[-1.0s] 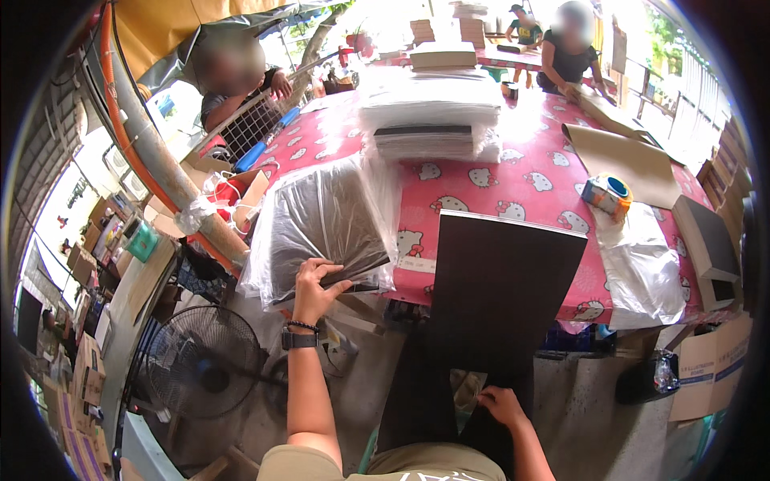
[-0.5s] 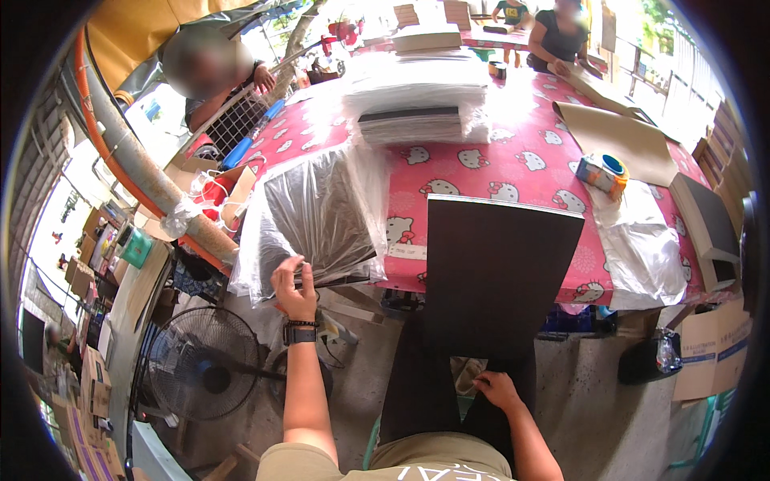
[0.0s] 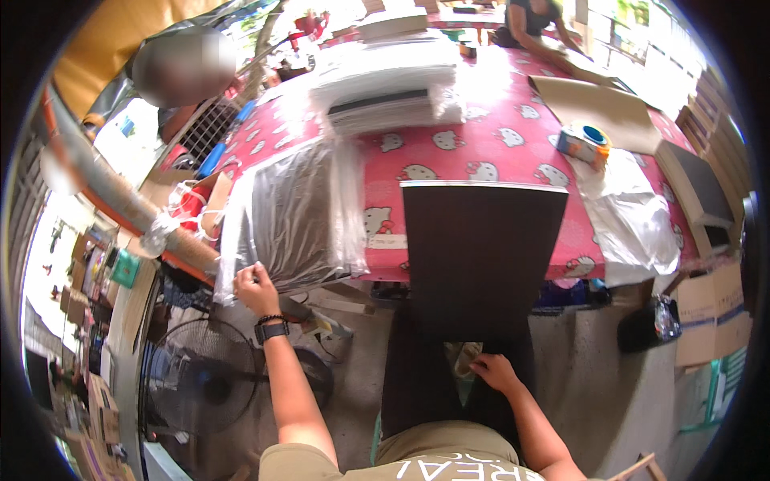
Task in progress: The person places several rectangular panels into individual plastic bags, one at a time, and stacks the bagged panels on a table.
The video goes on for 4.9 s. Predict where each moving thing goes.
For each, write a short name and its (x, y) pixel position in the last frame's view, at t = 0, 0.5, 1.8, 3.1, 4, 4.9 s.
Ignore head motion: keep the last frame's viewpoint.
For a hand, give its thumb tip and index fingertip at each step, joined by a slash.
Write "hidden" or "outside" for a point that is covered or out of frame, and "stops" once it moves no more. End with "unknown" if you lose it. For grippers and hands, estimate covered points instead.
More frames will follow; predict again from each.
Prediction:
clear plastic bag: (289, 219) (301, 214) (558, 390) (533, 353) (523, 361) (590, 393)
left hand: (257, 265)/(257, 269) (293, 261)/(288, 257) (496, 374)/(501, 354) (481, 339)/(485, 343) (453, 341)/(454, 328) (478, 383)/(482, 374)
right hand: (472, 367)/(476, 364) (568, 293)/(564, 294) (486, 359)/(486, 354) (499, 335)/(500, 339) (527, 322)/(521, 327) (484, 380)/(484, 374)

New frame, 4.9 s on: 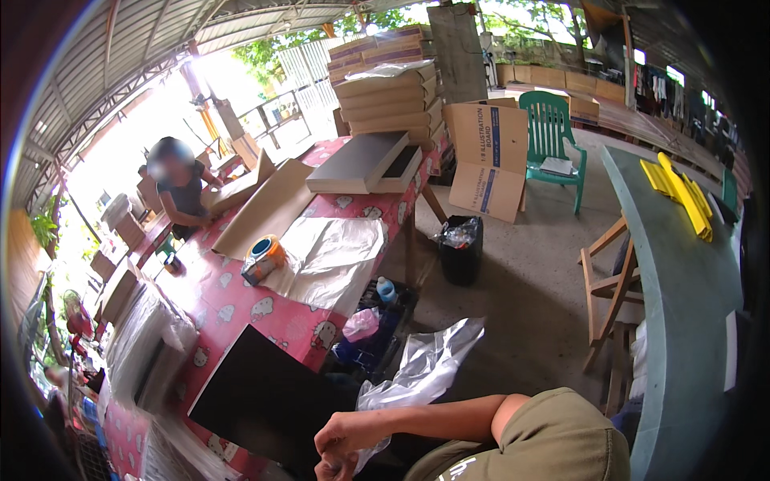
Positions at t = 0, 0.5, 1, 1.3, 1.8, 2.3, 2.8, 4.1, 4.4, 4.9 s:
clear plastic bag: (415, 373) (350, 458) (311, 453) (328, 398) (272, 419) (247, 397) (266, 409) (399, 451) (393, 450) (242, 349)
black and white rectangular panel: (265, 399) (265, 399) (265, 399) (265, 399) (265, 399) (275, 408) (283, 421) (396, 453) (394, 452) (244, 352)
left hand: (350, 459)/(347, 453) (271, 480)/(256, 473) outside (273, 475)/(257, 469) (234, 464)/(208, 450) (207, 438)/(194, 425) (246, 466)/(241, 456) (284, 451)/(265, 446) (285, 452)/(266, 448) (286, 457)/(267, 453)
right hand: (328, 459)/(330, 456) (366, 450)/(361, 445) (345, 428)/(330, 431) (325, 330)/(306, 339) (308, 354)/(295, 352) (286, 338)/(269, 327) (301, 352)/(297, 354) (369, 389)/(366, 384) (381, 421)/(365, 416) (330, 382)/(322, 373)

